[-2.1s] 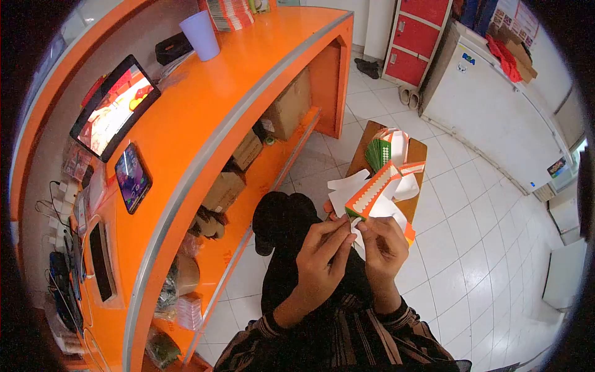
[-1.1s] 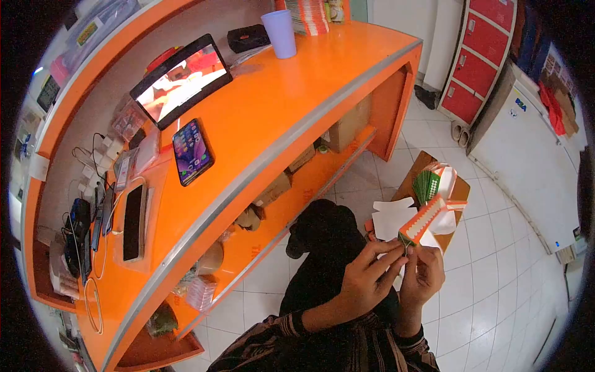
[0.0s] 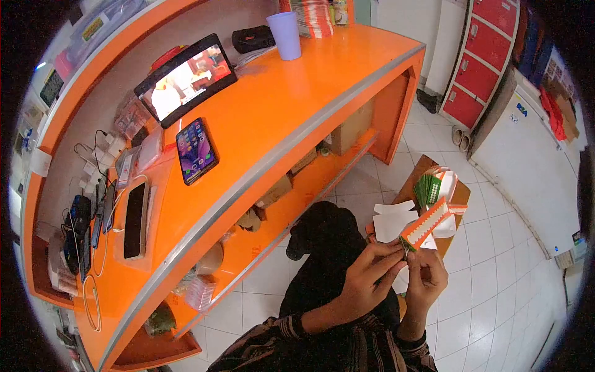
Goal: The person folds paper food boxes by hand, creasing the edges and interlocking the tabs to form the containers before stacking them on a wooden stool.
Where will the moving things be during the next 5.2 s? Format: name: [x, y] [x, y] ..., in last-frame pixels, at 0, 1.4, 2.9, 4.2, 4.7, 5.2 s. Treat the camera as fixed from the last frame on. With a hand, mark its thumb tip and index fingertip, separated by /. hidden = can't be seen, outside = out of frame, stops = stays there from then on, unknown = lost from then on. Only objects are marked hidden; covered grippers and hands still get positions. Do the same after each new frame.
printed paper food box: [424, 234] [426, 243] [429, 243] [408, 261] [480, 276] [440, 205]
left hand: [399, 264]/[402, 250] [398, 263]/[398, 248] [415, 280]/[412, 250] [405, 230]/[396, 226] [448, 205]/[445, 192] [430, 182]/[422, 183]
right hand: [411, 256]/[413, 252] [408, 256]/[413, 257] [414, 261]/[419, 254] [428, 238]/[433, 233] [455, 265]/[461, 262] [445, 213]/[453, 207]

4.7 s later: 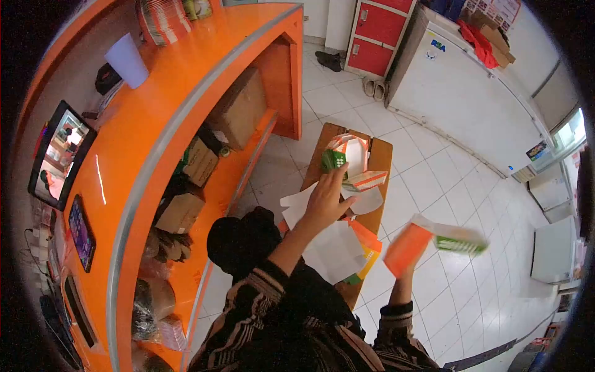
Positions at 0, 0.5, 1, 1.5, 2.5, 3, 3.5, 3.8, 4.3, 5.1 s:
printed paper food box: [428, 238] [355, 168] [356, 161] [357, 157] [344, 166] [346, 192] stops
printed paper food box: [327, 240] [327, 240] [327, 240] [327, 240] [327, 240] [331, 229] [335, 226] [339, 224] [330, 226] [329, 230]
left hand: [354, 187]/[346, 173] [334, 155]/[326, 159] [346, 168]/[341, 171] [348, 165]/[341, 167] [348, 170]/[345, 155] [333, 214]/[335, 207] [315, 245]/[310, 244] [335, 245]/[326, 242] [333, 243]/[325, 236] [332, 249]/[323, 241]
right hand: [393, 236]/[400, 229] [365, 182]/[373, 172] [374, 180]/[379, 171] [379, 172]/[381, 163] [371, 187]/[370, 170] [330, 255]/[354, 232] [356, 246]/[359, 228] [359, 252]/[356, 228] [348, 249]/[352, 231] [345, 248]/[350, 243]

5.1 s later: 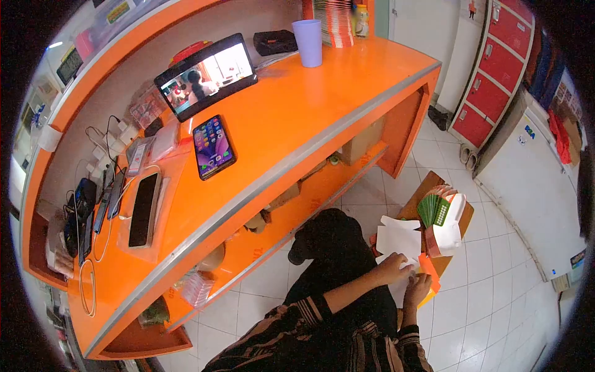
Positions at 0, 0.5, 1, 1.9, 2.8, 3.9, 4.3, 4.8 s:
printed paper food box: [402, 260] [411, 256] [393, 262] [394, 268] [447, 277] [451, 267] [446, 282] [447, 260]
left hand: [410, 270]/[403, 263] [419, 260]/[412, 265] [430, 285]/[426, 272] [420, 280]/[415, 261] [407, 270]/[419, 252] [411, 271]/[415, 259] [408, 269]/[410, 254] [384, 242]/[388, 228]
right hand: [414, 277]/[420, 274] [428, 277]/[431, 276] [432, 271]/[434, 265] [430, 271]/[439, 263] [425, 269]/[437, 261] [421, 273]/[430, 265] [420, 277]/[428, 269] [420, 278]/[427, 267]

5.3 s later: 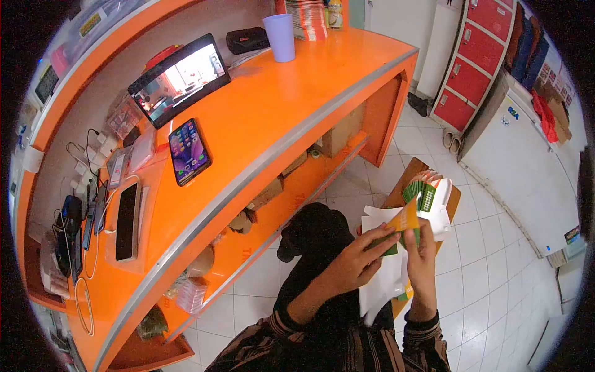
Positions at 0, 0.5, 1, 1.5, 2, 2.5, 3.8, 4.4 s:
printed paper food box: [390, 256] [399, 251] [404, 248] [387, 254] [370, 260] [357, 256] [358, 256] [396, 244]
left hand: [380, 255]/[393, 234] [380, 247]/[382, 231] [382, 251]/[385, 238] [367, 239]/[362, 234] [386, 245]/[370, 229] [382, 258]/[383, 242] [383, 264]/[382, 248] [364, 278]/[368, 274]
right hand: [404, 234]/[408, 223] [392, 246]/[393, 244] [395, 247]/[399, 242] [390, 253]/[394, 244] [395, 245]/[400, 228] [395, 251]/[397, 239] [396, 263]/[397, 257] [419, 242]/[421, 232]

